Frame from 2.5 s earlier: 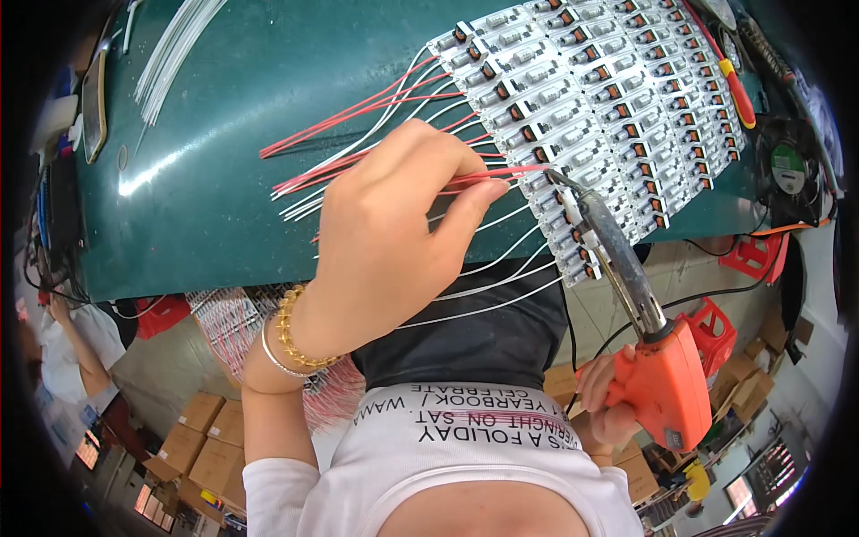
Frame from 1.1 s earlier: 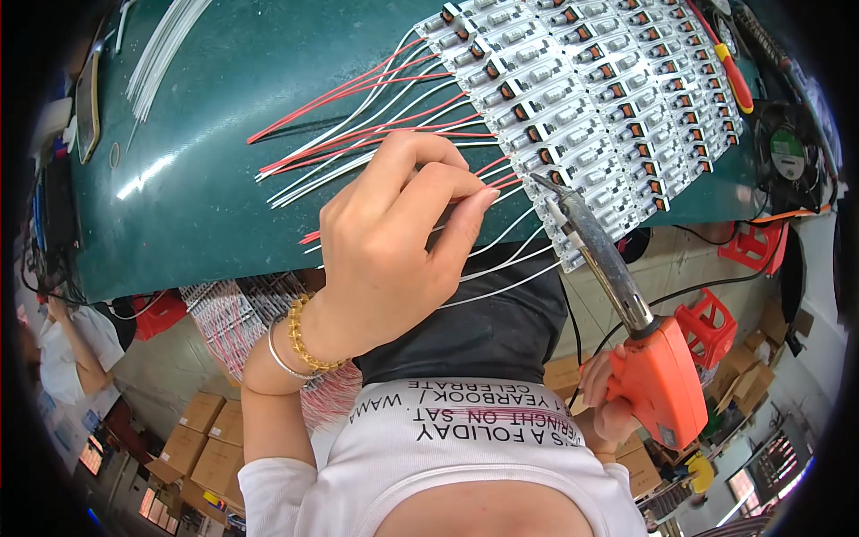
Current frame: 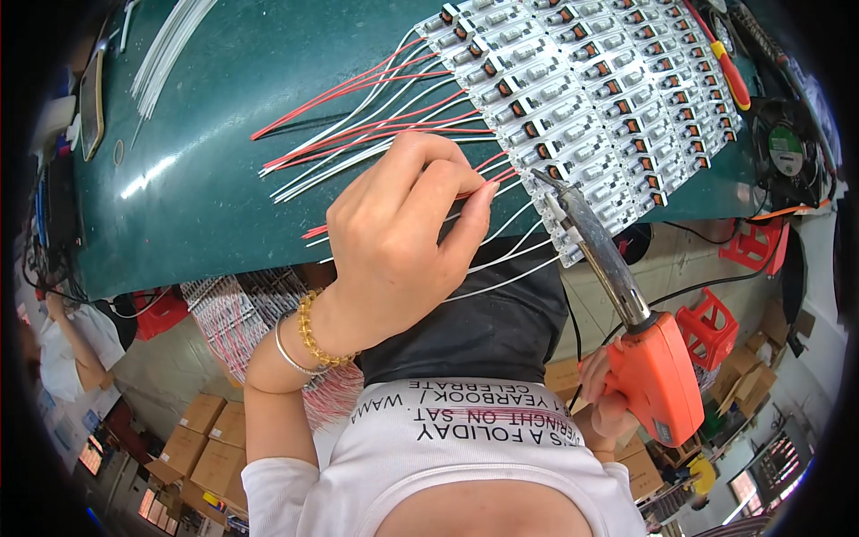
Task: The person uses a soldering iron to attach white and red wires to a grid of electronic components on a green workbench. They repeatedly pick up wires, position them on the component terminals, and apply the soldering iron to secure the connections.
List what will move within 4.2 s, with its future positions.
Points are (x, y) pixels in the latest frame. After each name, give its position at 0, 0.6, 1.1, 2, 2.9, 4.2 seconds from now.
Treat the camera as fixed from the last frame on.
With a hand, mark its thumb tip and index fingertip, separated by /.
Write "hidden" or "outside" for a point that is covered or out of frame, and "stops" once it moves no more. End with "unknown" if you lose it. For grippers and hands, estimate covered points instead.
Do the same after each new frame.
orange soldering gun: (642, 332) (642, 346) (640, 350) (746, 254) (737, 260) (640, 361)
small bunch of red wires: (443, 205) (432, 232) (431, 233) hidden hidden hidden
small bunch of red wires: hidden hidden hidden hidden outside (476, 244)
left hand: (467, 188)/(466, 187) (488, 214)/(493, 210) (485, 209)/(493, 212) (449, 39)/(446, 22) outside (498, 226)/(492, 231)
right hand: (588, 372)/(582, 366) (596, 394)/(589, 396) (577, 392)/(587, 378) (714, 340)/(713, 251) (700, 335)/(702, 264) (587, 393)/(589, 384)

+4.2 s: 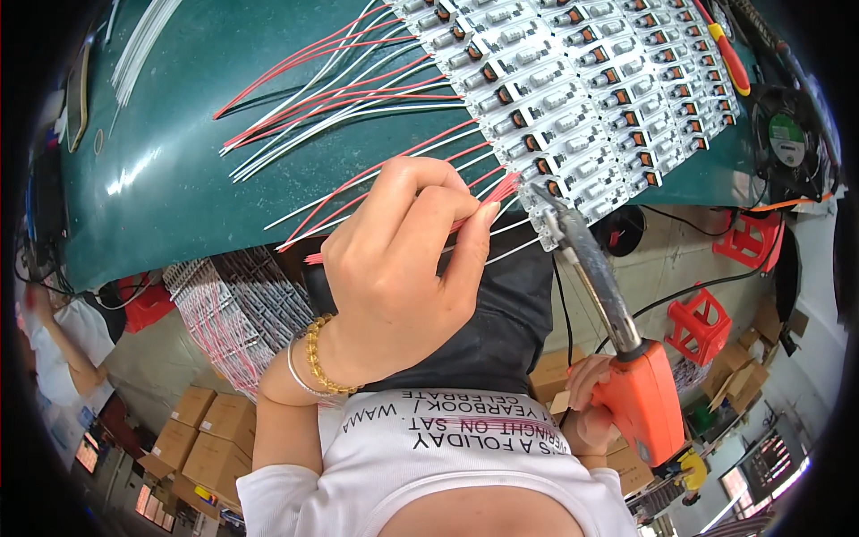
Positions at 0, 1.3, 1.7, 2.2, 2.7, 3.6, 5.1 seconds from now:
orange soldering gun: (631, 356) (637, 367) (629, 378) (627, 378) (619, 369) (621, 383) (817, 133)
small bunch of red wires: (450, 224) (456, 245) (461, 259) (461, 258) (459, 259) (468, 272) outside
left hand: (474, 206)/(467, 211) (484, 235)/(481, 229) (494, 251)/(497, 242) (492, 247)/(493, 240) (490, 247)/(487, 241) (498, 270)/(505, 258) outside
right hand: (574, 388)/(577, 379) (569, 402)/(581, 375) (577, 408)/(579, 398) (565, 412)/(572, 401) (575, 412)/(576, 397) (569, 398)/(571, 393) (801, 161)/(774, 146)

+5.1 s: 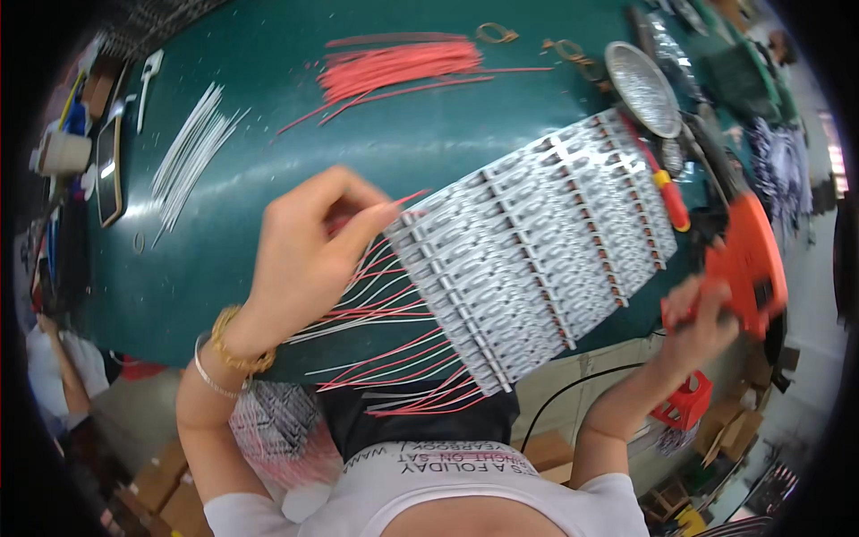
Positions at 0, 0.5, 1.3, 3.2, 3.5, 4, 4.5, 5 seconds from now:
orange soldering gun: (742, 242) (610, 321) (603, 304) (592, 338) (602, 347) (608, 334) (622, 348) (590, 349)
small bunch of red wires: (342, 222) (413, 210) (409, 208) (404, 250) (403, 251) hidden hidden hidden
small bunch of red wires: hidden hidden hidden hidden hidden hidden (391, 112) (430, 261)
left hand: (387, 215)/(378, 214) (431, 204)/(419, 202) (435, 201)/(422, 201) (444, 231)/(444, 231) (447, 232)/(445, 234) (419, 91)/(413, 76) (429, 104)/(420, 107) (449, 251)/(442, 254)
right hand: (718, 278)/(695, 265) (575, 406)/(580, 341) (577, 399)/(586, 330) (557, 416)/(581, 367) (580, 418)/(562, 387) (591, 415)/(588, 344) (600, 426)/(593, 356) (587, 432)/(576, 364)

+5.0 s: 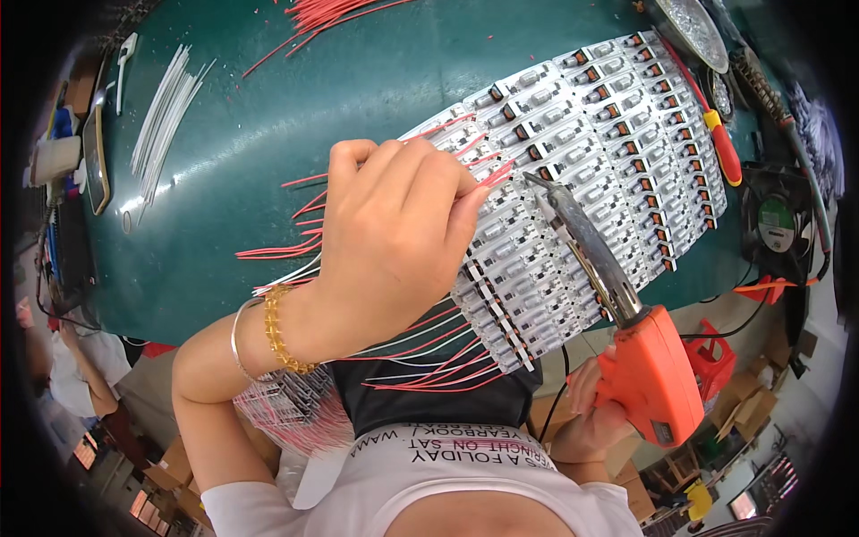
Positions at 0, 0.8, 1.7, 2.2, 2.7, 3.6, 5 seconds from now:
orange soldering gun: (632, 324) (651, 334) (643, 339) (638, 350) (622, 354) (631, 370) (653, 361)
small bunch of red wires: (443, 204) (444, 194) (459, 216) (467, 228) (462, 235) (477, 262) hidden
right hand: (618, 425)/(614, 339) (613, 426)/(620, 336) (600, 431)/(611, 348) (597, 436)/(599, 367) (581, 424)/(578, 404) (587, 433)/(577, 424) (619, 436)/(624, 356)

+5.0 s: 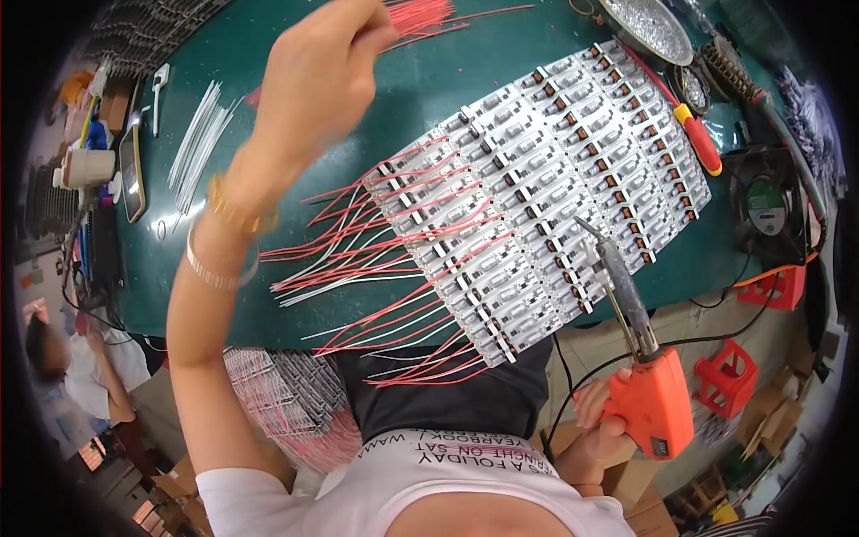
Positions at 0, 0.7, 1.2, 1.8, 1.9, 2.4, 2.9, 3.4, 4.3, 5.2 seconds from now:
orange soldering gun: (647, 360) (629, 387) (630, 398) (633, 407) (625, 403) (617, 406) (631, 409) (613, 400) (640, 412) (620, 413)
small bunch of red wires: (342, 47) (462, 279) (464, 277) (472, 300) (474, 302) (478, 306) (483, 310) (473, 321) (491, 321) (488, 322)
left hand: (385, 30)/(384, 35) (480, 268)/(475, 271) (483, 266)/(474, 269) (490, 287)/(490, 294) (490, 283)/(490, 290) unknown
right hand: (613, 436)/(618, 358) (591, 432)/(578, 434) (578, 436)/(581, 422) (585, 442)/(578, 445) (581, 436)/(575, 441) (579, 453)/(579, 435) (582, 448)/(578, 451) (582, 454)/(572, 444) (595, 480)/(607, 395) (578, 466)/(572, 441)

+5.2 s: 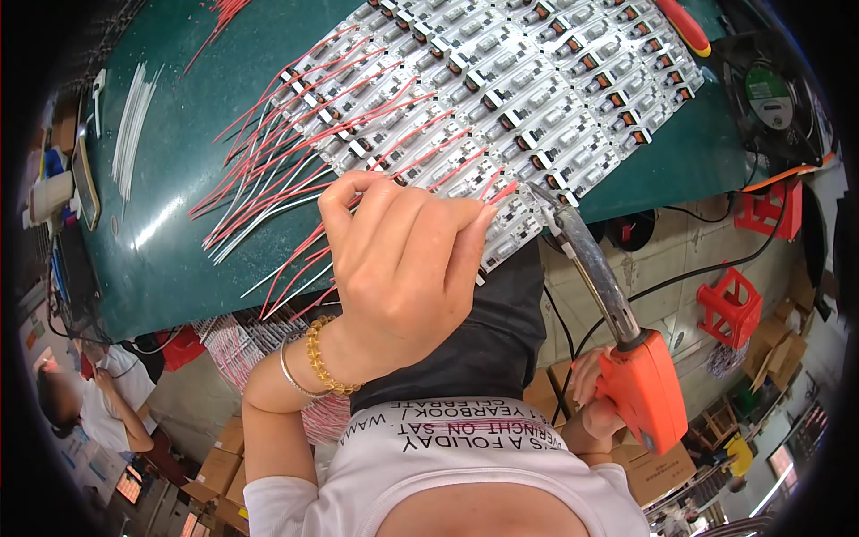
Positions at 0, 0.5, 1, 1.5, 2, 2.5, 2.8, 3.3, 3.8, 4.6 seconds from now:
orange soldering gun: (631, 345) (631, 347) (635, 360) (622, 352) (632, 355) (650, 356) (639, 363) (632, 360) stops
small bunch of red wires: (443, 239) (444, 245) (452, 255) (451, 251) (447, 252) (455, 263) (468, 270) stops
left hand: (468, 207)/(472, 216) (477, 206)/(478, 214) (490, 228)/(489, 231) (480, 228)/(479, 228) (481, 226)/(483, 227) (496, 238)/(502, 229) (497, 240)/(504, 236) stops
right hand: (588, 414)/(578, 382) (579, 419)/(585, 374) (588, 429)/(601, 360) (588, 415)/(585, 374) (594, 416)/(582, 393) (606, 434)/(617, 341) (602, 436)/(611, 348) (599, 423)/(588, 395) (599, 425)/(584, 404) (597, 434)/(578, 398)

